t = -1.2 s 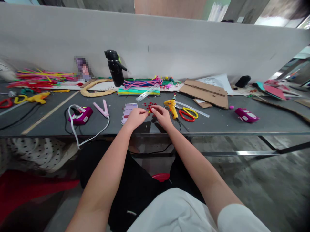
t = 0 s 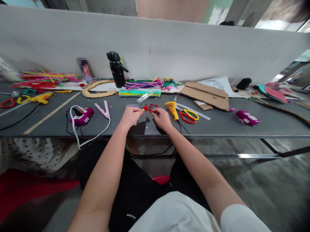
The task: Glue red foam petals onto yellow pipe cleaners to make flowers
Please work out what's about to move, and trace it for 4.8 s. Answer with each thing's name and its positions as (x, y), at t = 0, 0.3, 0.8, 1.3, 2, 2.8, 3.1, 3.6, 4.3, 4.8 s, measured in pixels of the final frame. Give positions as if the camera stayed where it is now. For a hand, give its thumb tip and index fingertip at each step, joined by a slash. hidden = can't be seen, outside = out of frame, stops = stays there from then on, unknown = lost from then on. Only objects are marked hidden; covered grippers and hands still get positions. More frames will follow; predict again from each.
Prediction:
yellow pipe cleaner with red petals: (143, 110) (142, 109) (144, 108) (146, 109) (146, 109) (148, 110) (150, 113) stops
red foam petal: (147, 119) (147, 118) (148, 111) (149, 112) (149, 110) hidden hidden hidden hidden hidden
left hand: (136, 114)/(137, 116) (136, 113)/(136, 115) (137, 112)/(138, 114) (141, 113)/(139, 116) (141, 112)/(136, 118) (143, 112)/(143, 117) (144, 115)/(144, 119) (144, 116)/(144, 121) (142, 116)/(141, 121) (145, 116)/(143, 121)
right hand: (145, 114)/(143, 115) (140, 120)/(139, 120) (142, 114)/(141, 115) (141, 116)/(143, 114) (141, 113)/(141, 115) (148, 110)/(148, 112) (148, 111)/(148, 113) (150, 110)/(149, 111) (148, 113)/(148, 114) (149, 112)/(148, 114)

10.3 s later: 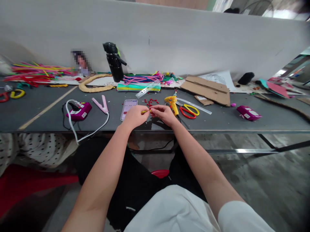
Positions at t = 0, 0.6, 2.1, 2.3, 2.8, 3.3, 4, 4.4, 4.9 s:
right hand: (145, 111)/(143, 110) (146, 109)/(143, 111) (144, 112)/(143, 110) (145, 111)/(143, 110) (147, 108)/(144, 108) (150, 105)/(151, 111) (144, 112)/(142, 110) (144, 112)/(143, 111) (148, 106)/(145, 108)

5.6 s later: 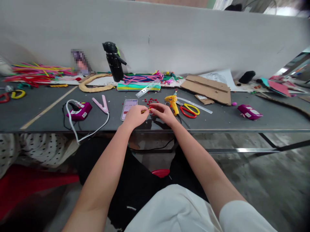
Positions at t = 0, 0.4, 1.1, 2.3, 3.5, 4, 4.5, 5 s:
yellow pipe cleaner with red petals: (147, 111) (146, 111) (148, 111) (149, 112) (148, 111) (145, 107) (150, 99) (150, 98)
left hand: (141, 113)/(140, 118) (142, 113)/(142, 118) (142, 114)/(141, 119) (141, 114)/(139, 119) (140, 112)/(134, 120) (128, 100)/(131, 105) (131, 110)/(132, 106) (143, 126)/(140, 123)
right hand: (144, 112)/(142, 108) (144, 112)/(142, 111) (145, 111)/(143, 111) (147, 107)/(142, 109) (144, 116)/(141, 110) (147, 109)/(145, 107) (152, 103)/(150, 102) (152, 104)/(150, 102)

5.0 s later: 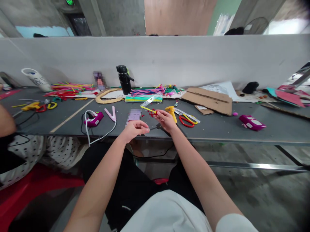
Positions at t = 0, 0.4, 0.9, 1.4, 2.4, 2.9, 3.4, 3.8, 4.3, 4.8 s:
yellow pipe cleaner with red petals: (149, 110) (148, 110) (148, 110) (148, 111) (148, 110) (149, 109) (147, 114) (145, 116) stops
left hand: (142, 133)/(140, 131) (143, 137)/(144, 133) (143, 136)/(144, 126) (141, 131)/(144, 125) (148, 135)/(152, 134) (145, 132)/(147, 129) (132, 116)/(129, 111) (139, 118)/(137, 115) (142, 115)/(142, 117) (142, 116)/(142, 118)

